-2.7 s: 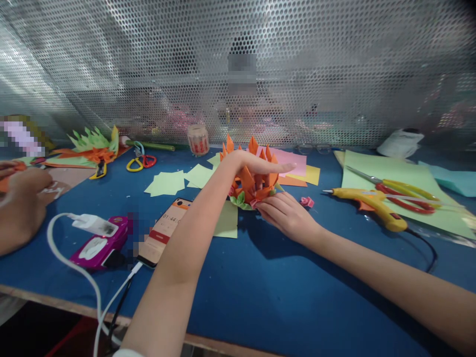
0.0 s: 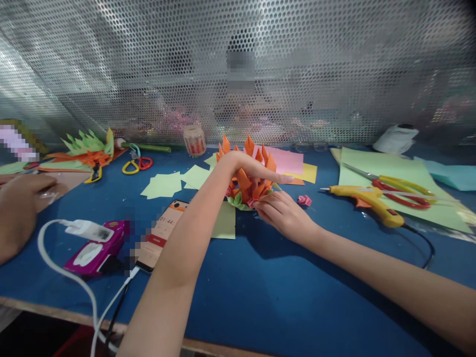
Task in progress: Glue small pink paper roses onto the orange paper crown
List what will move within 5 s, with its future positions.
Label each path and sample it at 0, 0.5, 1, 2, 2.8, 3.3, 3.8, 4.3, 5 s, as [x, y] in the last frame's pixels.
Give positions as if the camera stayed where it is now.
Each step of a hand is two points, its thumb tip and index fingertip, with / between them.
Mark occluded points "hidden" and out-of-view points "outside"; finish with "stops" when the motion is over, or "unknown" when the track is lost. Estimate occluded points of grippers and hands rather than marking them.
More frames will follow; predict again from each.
right hand: [261, 210]/[257, 210] [262, 212]/[259, 214] [261, 212]/[258, 213] [261, 211]/[260, 213] [261, 211]/[259, 212] [262, 211]/[258, 211] [262, 211]/[258, 211] [260, 211]/[258, 208] [285, 196]/[282, 196]

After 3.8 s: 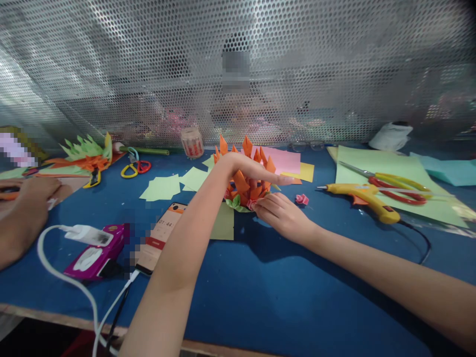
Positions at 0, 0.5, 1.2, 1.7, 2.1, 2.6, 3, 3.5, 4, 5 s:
orange paper crown: [245, 180] [243, 180] [245, 185] [233, 183] [229, 181] [232, 183] [231, 183] [248, 174] [252, 173] [252, 173]
small pink paper rose: [301, 200] [301, 200] [301, 201] [301, 201] [300, 201] hidden hidden hidden [304, 200] [290, 233]
small pink paper rose: [251, 205] [251, 203] [248, 207] [219, 206] [211, 202] [215, 207] [216, 208] [222, 196] [227, 185] [227, 185]
left hand: [287, 181]/[268, 186] [280, 180]/[261, 187] [274, 164]/[269, 169] [242, 162]/[248, 162] [234, 159]/[237, 158] [223, 138]/[215, 147] [223, 136]/[227, 166] [233, 119]/[246, 145] [203, 86]/[218, 100] [327, 251]/[315, 236]
right hand: [259, 211]/[256, 211] [258, 211]/[255, 209] [282, 196]/[278, 196] [300, 201]/[303, 199] [300, 206]/[301, 204] [275, 192]/[269, 177] [264, 199]/[266, 176] [273, 190]/[289, 168] [300, 195]/[306, 178] [336, 247]/[331, 233]

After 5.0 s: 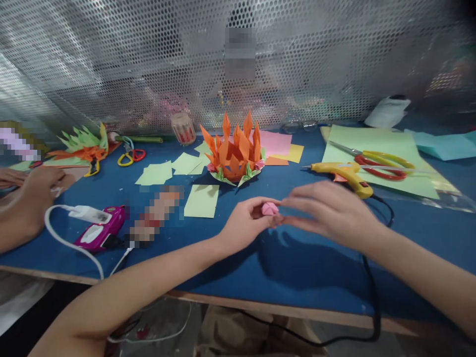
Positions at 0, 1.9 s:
small pink paper rose: [270, 209] [263, 225]
yellow hot glue gun: [344, 174] [322, 189]
left hand: [285, 218]/[281, 207] [266, 227]/[262, 228]
right hand: [293, 214]/[289, 202] [306, 198]/[341, 205]

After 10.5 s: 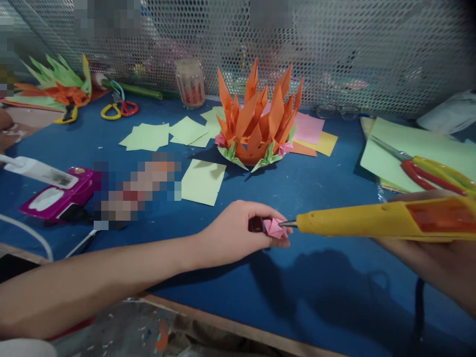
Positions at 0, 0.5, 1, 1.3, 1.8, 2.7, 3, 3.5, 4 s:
small pink paper rose: [274, 229] [274, 228] [273, 218] [261, 196] [242, 183] [239, 182] stops
yellow hot glue gun: hidden hidden [421, 165] [403, 156] [409, 144] [300, 158] stops
left hand: [286, 245]/[292, 235] [286, 243]/[292, 235] [292, 235]/[291, 219] [279, 200]/[274, 202] [259, 180]/[251, 194] [253, 178]/[252, 192] stops

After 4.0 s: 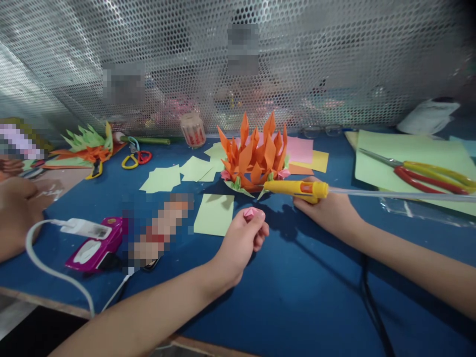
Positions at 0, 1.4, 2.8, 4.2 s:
small pink paper rose: [250, 213] [251, 212] [265, 204] [258, 189]
yellow hot glue gun: [300, 188] [345, 171] [349, 175] [349, 175]
left hand: [263, 210]/[263, 220] [262, 211]/[261, 212] [280, 203]/[279, 215] [291, 113]/[277, 139]
right hand: [296, 198]/[299, 190] [340, 168]/[368, 186] [271, 210]/[268, 202] [259, 190]/[263, 190]

